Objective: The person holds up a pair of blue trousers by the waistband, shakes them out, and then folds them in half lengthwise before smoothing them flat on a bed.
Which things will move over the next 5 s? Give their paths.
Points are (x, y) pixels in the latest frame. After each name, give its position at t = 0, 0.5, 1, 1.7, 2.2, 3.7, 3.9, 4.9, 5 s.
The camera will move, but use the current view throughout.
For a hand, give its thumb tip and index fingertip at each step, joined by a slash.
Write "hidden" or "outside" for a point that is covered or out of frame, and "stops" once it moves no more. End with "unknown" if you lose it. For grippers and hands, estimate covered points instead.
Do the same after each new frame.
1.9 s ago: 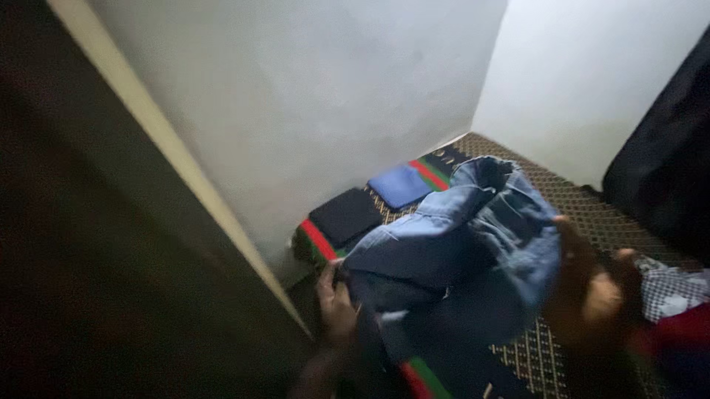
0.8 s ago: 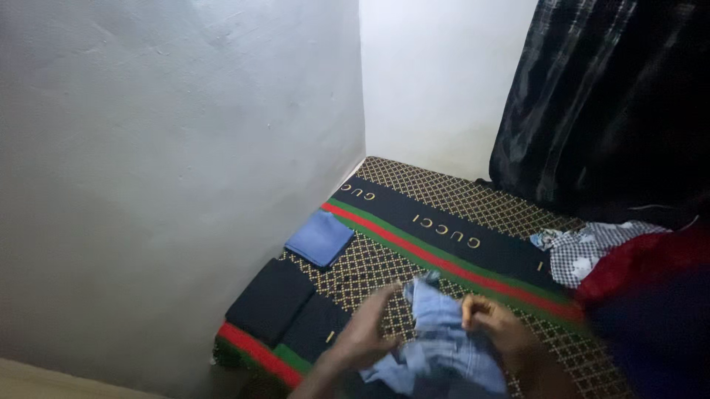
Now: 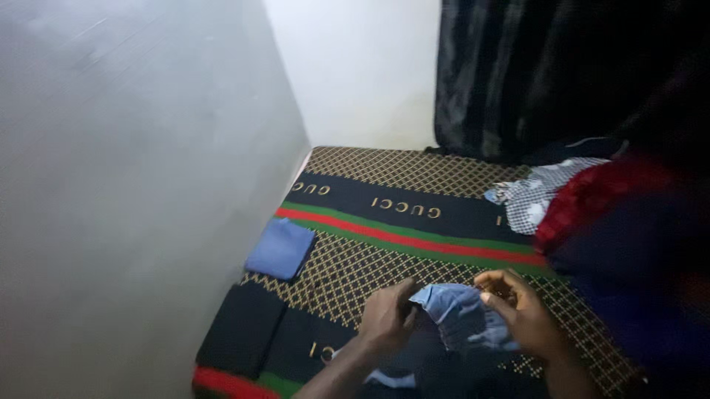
light blue denim trousers: (453, 330) (425, 331) (423, 323) (437, 315) (449, 331) (415, 330) (411, 334) (441, 310) (427, 315)
left hand: (415, 309)/(413, 298) (422, 306)/(424, 284) (388, 311)/(393, 275) (358, 265)/(352, 251) (421, 328)/(425, 307) (378, 309)/(382, 300) (359, 299)/(355, 288) (362, 284)/(361, 283) (369, 283)/(368, 284)
right hand: (479, 299)/(474, 290) (437, 334)/(443, 288) (500, 290)/(493, 272) (510, 283)/(508, 277) (482, 289)/(480, 288) (467, 337)/(477, 323) (478, 352)/(478, 324) (554, 309)/(547, 297) (541, 319)/(532, 309)

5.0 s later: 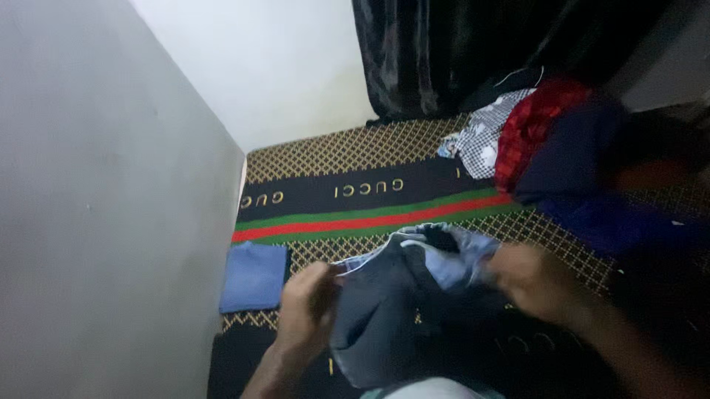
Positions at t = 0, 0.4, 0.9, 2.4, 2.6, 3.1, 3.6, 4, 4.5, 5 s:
light blue denim trousers: (405, 294) (401, 313) (406, 291) (420, 275) (403, 305) (415, 306) (402, 304) (404, 298) (412, 295) (382, 261)
left hand: (340, 281)/(339, 283) (345, 276)/(343, 279) (318, 273)/(319, 272) (313, 268)/(314, 252) (332, 306)/(340, 284) (356, 318)/(361, 299) (338, 297)/(338, 286) (334, 303)/(337, 292) (334, 304)/(336, 294) (275, 245)/(272, 237)
right hand: (505, 263)/(495, 257) (487, 286)/(477, 282) (505, 242)/(491, 240) (498, 214)/(495, 219) (470, 262)/(459, 258) (481, 268)/(469, 266) (480, 247)/(465, 243) (498, 233)/(479, 229) (496, 224)/(487, 222) (486, 218)/(486, 214)

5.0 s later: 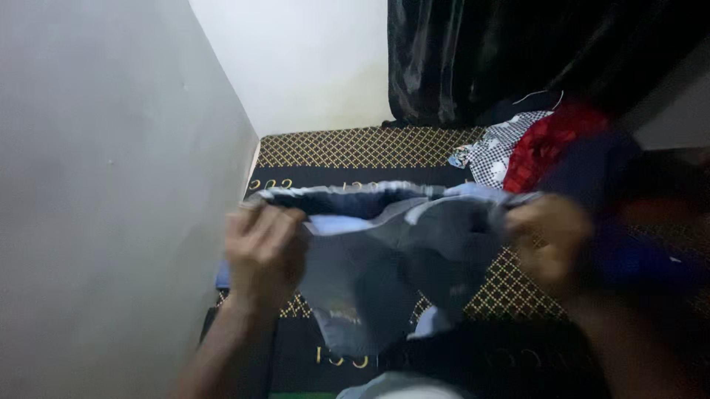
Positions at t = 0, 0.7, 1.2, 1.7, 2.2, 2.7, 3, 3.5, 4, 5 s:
light blue denim trousers: (399, 260) (404, 311) (403, 316) (408, 298) (427, 310) (427, 305) (432, 311) (431, 297) (390, 306) (394, 303)
left hand: (296, 233)/(295, 225) (326, 295)/(328, 283) (343, 296)/(346, 286) (345, 288)/(345, 285) (350, 303)/(356, 289) (359, 302)/(360, 293) (402, 326)/(410, 278) (392, 301)/(398, 286) (398, 288)/(396, 281) (400, 288)/(393, 296)
right hand: (507, 230)/(508, 226) (488, 278)/(491, 282) (502, 284)/(499, 290) (495, 260)/(492, 266) (520, 252)/(515, 258) (517, 247)/(512, 253) (474, 263)/(471, 264) (479, 236)/(476, 244) (404, 298)/(414, 288) (422, 278)/(420, 288)

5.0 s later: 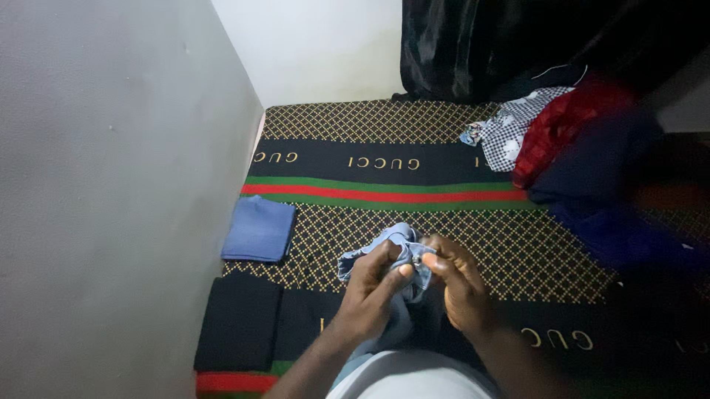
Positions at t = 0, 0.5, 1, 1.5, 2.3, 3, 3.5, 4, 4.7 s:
light blue denim trousers: (399, 283) (402, 282) (398, 285) (398, 284) (388, 270) (395, 278) (377, 286) (386, 284) (388, 284)
left hand: (407, 268)/(399, 276) (406, 268)/(401, 269) (402, 275)/(405, 266) (395, 277)/(393, 252) (441, 336)/(442, 327) (373, 248)/(381, 234) (373, 249)/(367, 225) (389, 269)/(384, 239) (386, 267)/(392, 258)
right hand: (428, 258)/(425, 268) (432, 256)/(425, 262) (415, 272)/(406, 270) (427, 267)/(415, 271) (420, 257)/(413, 247) (437, 250)/(432, 250) (399, 278)/(391, 257) (422, 267)/(405, 270) (405, 273)/(399, 288)

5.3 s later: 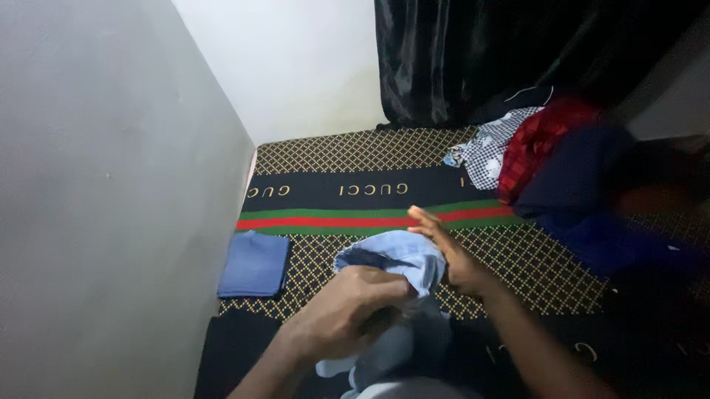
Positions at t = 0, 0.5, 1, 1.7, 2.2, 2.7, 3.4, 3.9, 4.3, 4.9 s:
light blue denim trousers: (408, 299) (403, 288) (427, 289) (386, 292) (385, 280) (389, 296) (378, 290) (387, 296) (405, 289) (386, 291)
left hand: (394, 316)/(401, 306) (344, 294)/(355, 263) (340, 324)/(352, 288) (279, 287)/(285, 246) (268, 288)/(285, 256) (285, 267)/(292, 253) (278, 289)/(290, 264) (286, 279)/(301, 254) (311, 299)/(326, 281) (294, 272)/(295, 258)
right hand: (414, 270)/(414, 217) (455, 236)/(451, 232) (504, 208)/(495, 205) (486, 276)/(478, 249) (522, 259)/(510, 238) (504, 262)/(490, 260) (501, 269)/(484, 250) (511, 264)/(487, 256) (528, 258)/(505, 246) (511, 281)/(489, 269)

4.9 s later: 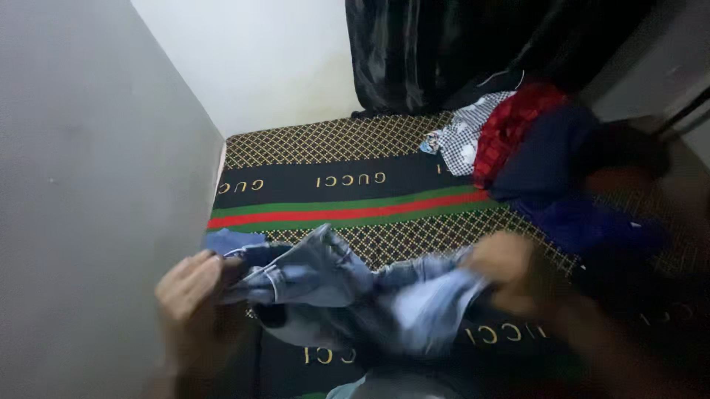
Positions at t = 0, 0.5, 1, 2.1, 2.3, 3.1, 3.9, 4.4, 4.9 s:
light blue denim trousers: (361, 299) (419, 282) (362, 294) (386, 291) (385, 294) (381, 284) (371, 291) (377, 286) (379, 282)
left hand: (262, 290)/(261, 274) (277, 317)/(291, 294) (256, 292)/(259, 277) (238, 300)/(241, 277) (261, 320)/(267, 298) (267, 315)/(285, 299) (264, 297)/(264, 286) (298, 304)/(299, 293) (290, 302)/(285, 293)
right hand: (484, 276)/(462, 265) (509, 256)/(490, 240) (480, 275)/(469, 261) (515, 241)/(503, 235) (480, 289)/(469, 282) (489, 275)/(481, 264) (487, 248)/(472, 242) (487, 281)/(467, 263) (472, 274)/(455, 262)

